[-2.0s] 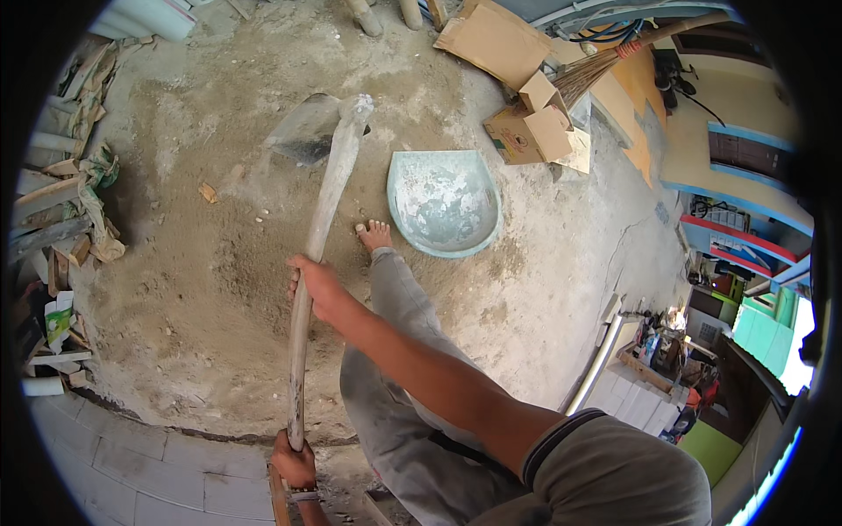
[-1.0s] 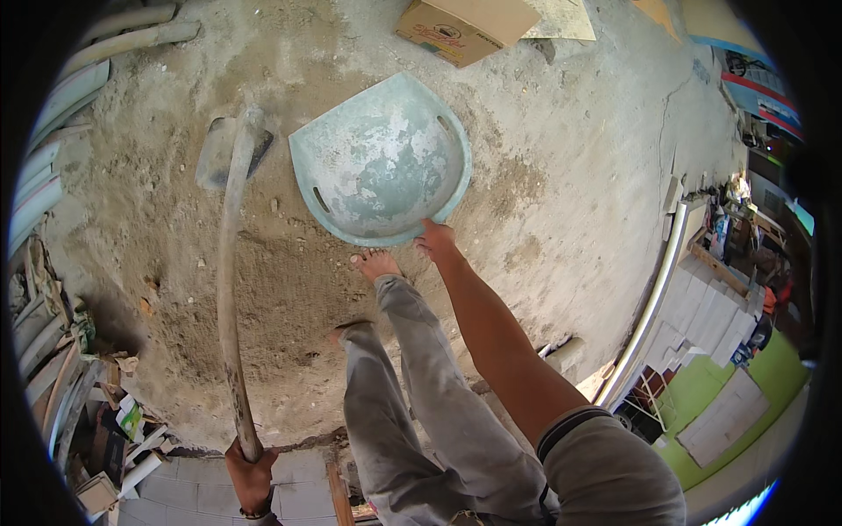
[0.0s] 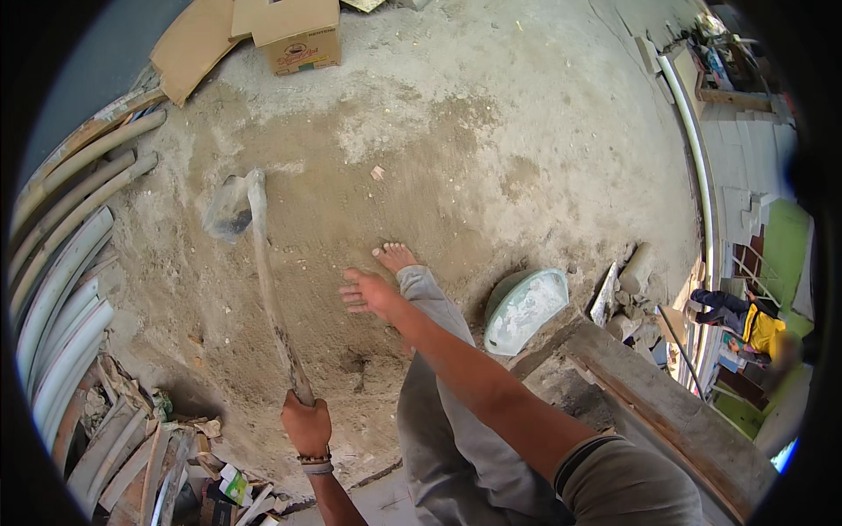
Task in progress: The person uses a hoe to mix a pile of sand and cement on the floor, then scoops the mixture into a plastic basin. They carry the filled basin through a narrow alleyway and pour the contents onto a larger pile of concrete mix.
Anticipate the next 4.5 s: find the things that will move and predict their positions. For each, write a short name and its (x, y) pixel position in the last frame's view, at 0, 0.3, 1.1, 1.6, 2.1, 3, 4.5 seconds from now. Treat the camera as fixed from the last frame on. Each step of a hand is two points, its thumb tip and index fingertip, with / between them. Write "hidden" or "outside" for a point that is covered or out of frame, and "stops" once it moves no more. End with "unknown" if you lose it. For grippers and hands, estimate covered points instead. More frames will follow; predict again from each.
wooden-handled hoe: (263, 270) (308, 268) (447, 105) (377, 212) (304, 391) (463, 140) (483, 192)
left hand: (317, 401)/(305, 401) (380, 422)/(368, 421) (435, 185)/(428, 180) (335, 353)/(329, 342) (250, 513)/(245, 509) (458, 237)/(453, 233) (433, 304)/(431, 295)
right hand: (348, 271)/(345, 276) (302, 321)/(312, 328) (446, 94)/(448, 99) (383, 217)/(383, 220) (269, 423)/(275, 428) (466, 119)/(468, 126) (494, 167)/(484, 186)

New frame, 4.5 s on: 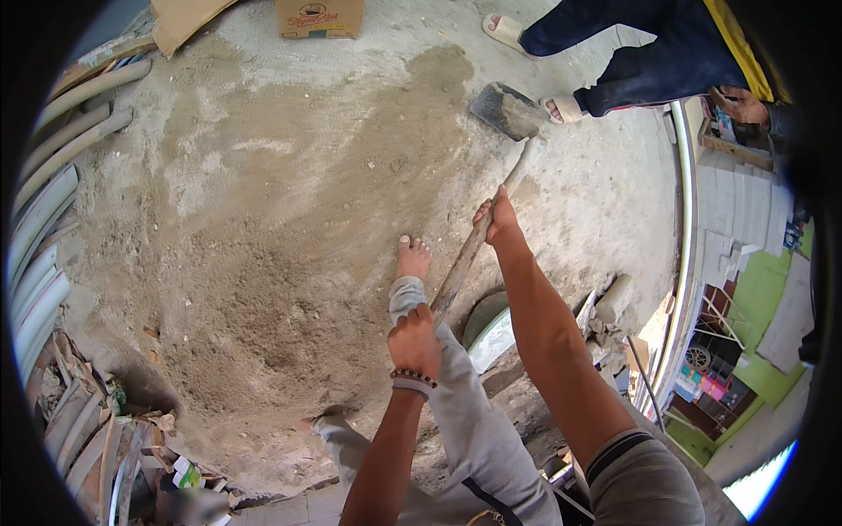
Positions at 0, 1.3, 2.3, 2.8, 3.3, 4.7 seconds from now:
wooden-handled hoe: (493, 210) (304, 402) (325, 398) (372, 387) (294, 96) (472, 220)
open printed cardboard box: (320, 17) (320, 17) (320, 17) (320, 17) (320, 17) (278, 82)
left hand: (425, 328)/(423, 319) outside outside/(269, 522) (260, 485)/(259, 483) (157, 221)/(158, 211) (331, 299)/(330, 290)
right hand: (504, 184)/(491, 201) (264, 412)/(270, 420) (311, 397)/(310, 403) (367, 352)/(373, 367) (333, 78)/(337, 80) (515, 184)/(523, 193)

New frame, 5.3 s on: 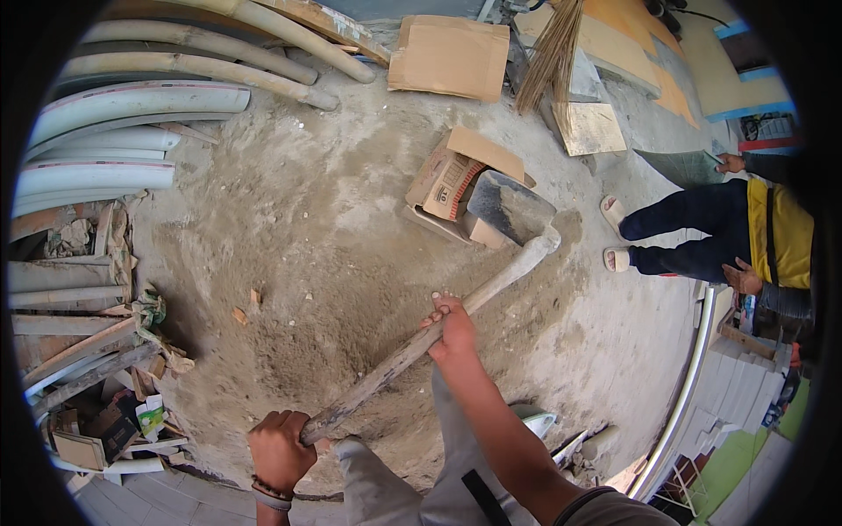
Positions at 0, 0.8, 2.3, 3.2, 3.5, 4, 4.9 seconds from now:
wooden-handled hoe: (441, 322) (444, 266) (421, 218) (641, 491) (627, 418) (527, 196) (438, 287)
open printed cardboard box: (463, 187) (484, 188) (422, 243) (583, 444) (594, 415) stops
left hand: (303, 437)/(304, 426) (336, 342)/(334, 330) (455, 401)/(449, 397) outside outside/(555, 522) (490, 297)/(483, 282) (387, 408)/(380, 396)
right hand: (443, 299)/(447, 302) (456, 239)/(460, 245) (407, 219)/(412, 219) (645, 470)/(640, 478) (622, 404)/(622, 409) (528, 174)/(529, 180) (437, 280)/(438, 285)

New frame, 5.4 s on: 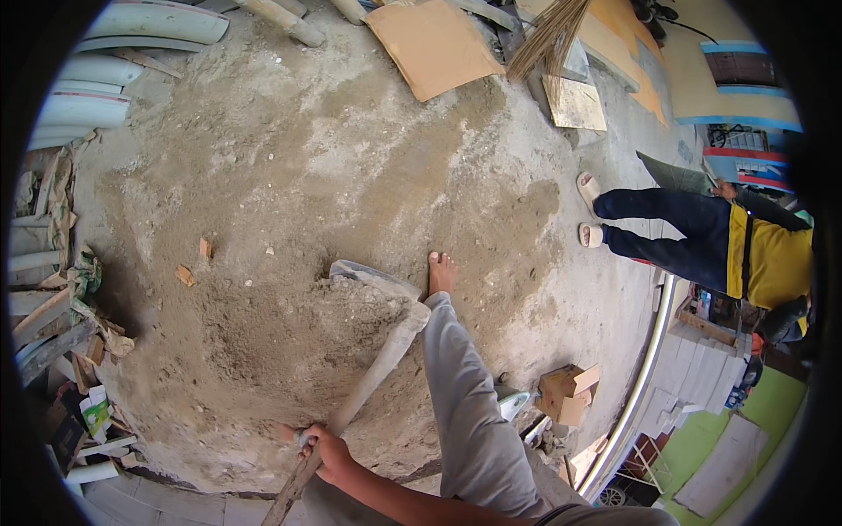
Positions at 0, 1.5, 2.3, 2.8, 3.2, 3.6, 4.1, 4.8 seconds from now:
wooden-handled hoe: (362, 392) (384, 328) (532, 181) (540, 161) (547, 193) (512, 239) (360, 381) (393, 193)
left hand: outside (296, 466)/(293, 459) (447, 313)/(444, 300) (508, 244)/(502, 236) (512, 278)/(512, 267) (446, 340)/(444, 326) (268, 516)/(266, 510) (397, 376)/(392, 364)
right hand: (311, 422)/(319, 432) (371, 321)/(367, 327) (512, 179)/(513, 188) (534, 145)/(534, 150) (536, 194)/(538, 197) (497, 238)/(495, 241) (342, 372)/(341, 380) (372, 191)/(382, 197)

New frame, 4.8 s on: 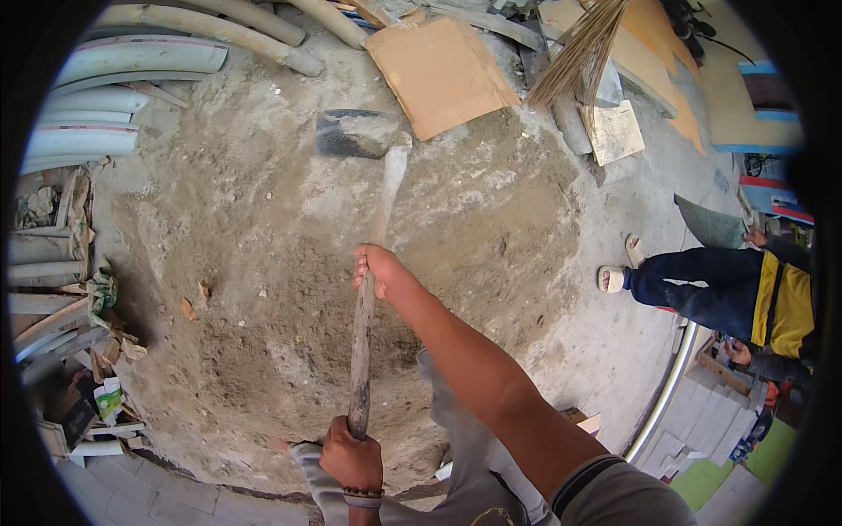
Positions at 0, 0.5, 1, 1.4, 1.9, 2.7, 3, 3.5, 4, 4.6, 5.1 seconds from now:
wooden-handled hoe: (372, 256) (575, 145) (487, 265) (477, 209) (522, 121) (523, 34) (546, 5) (406, 245) (249, 312) (228, 327) (318, 323)
flattened cardboard sheet: (439, 74) (533, 19) (511, 71) (529, 82) (450, 38) (446, 35) (422, 20) (371, 123) (361, 202) (454, 476) (454, 476)
left hand: (356, 436)/(352, 426) (458, 291)/(456, 274) (405, 423)/(401, 412) (409, 347)/(405, 334) (456, 292)/(448, 277) (464, 200)/(452, 184) (483, 184)/(472, 162) (398, 450)/(390, 443) outside (271, 503)/(271, 494) (391, 496)/(376, 487)
right hand: (357, 247)/(366, 254) (568, 108)/(578, 122) (462, 266)/(466, 274) (465, 187)/(468, 194) (505, 85)/(513, 96) outside outside (397, 252)/(403, 258) (416, 209)/(440, 209) (479, 437)/(481, 434) (301, 369)/(312, 378)

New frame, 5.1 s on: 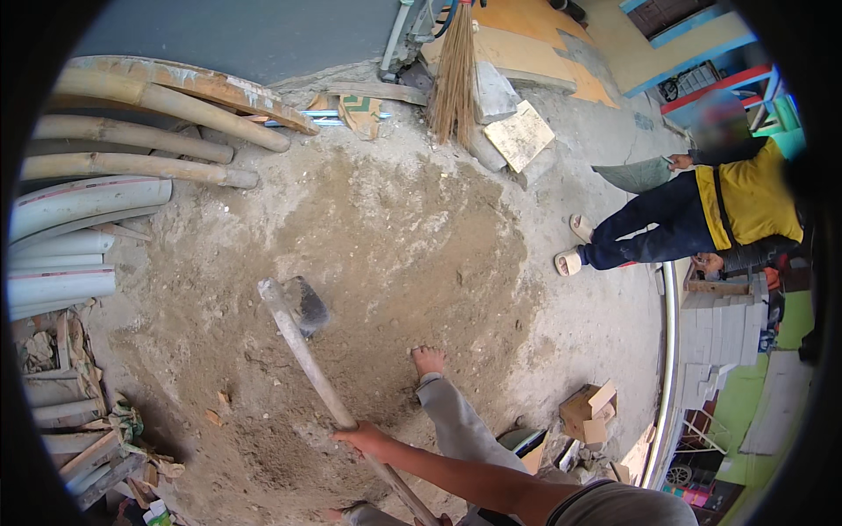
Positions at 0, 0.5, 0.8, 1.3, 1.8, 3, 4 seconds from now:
wooden-handled hoe: (329, 394) (420, 194) (421, 206) (373, 281) (336, 462) (341, 312) (217, 405)
left hand: (444, 515)/(430, 513) (430, 326)/(419, 326) (392, 294)/(385, 284) (353, 394)/(345, 386) outside (329, 423)/(324, 416) (286, 497)/(278, 495)
right hand: (329, 435)/(340, 439) (403, 208)/(404, 215) (405, 213)/(405, 222) (380, 243)/(377, 256) (333, 451)/(335, 457) (345, 274)/(342, 286) (209, 390)/(215, 392)

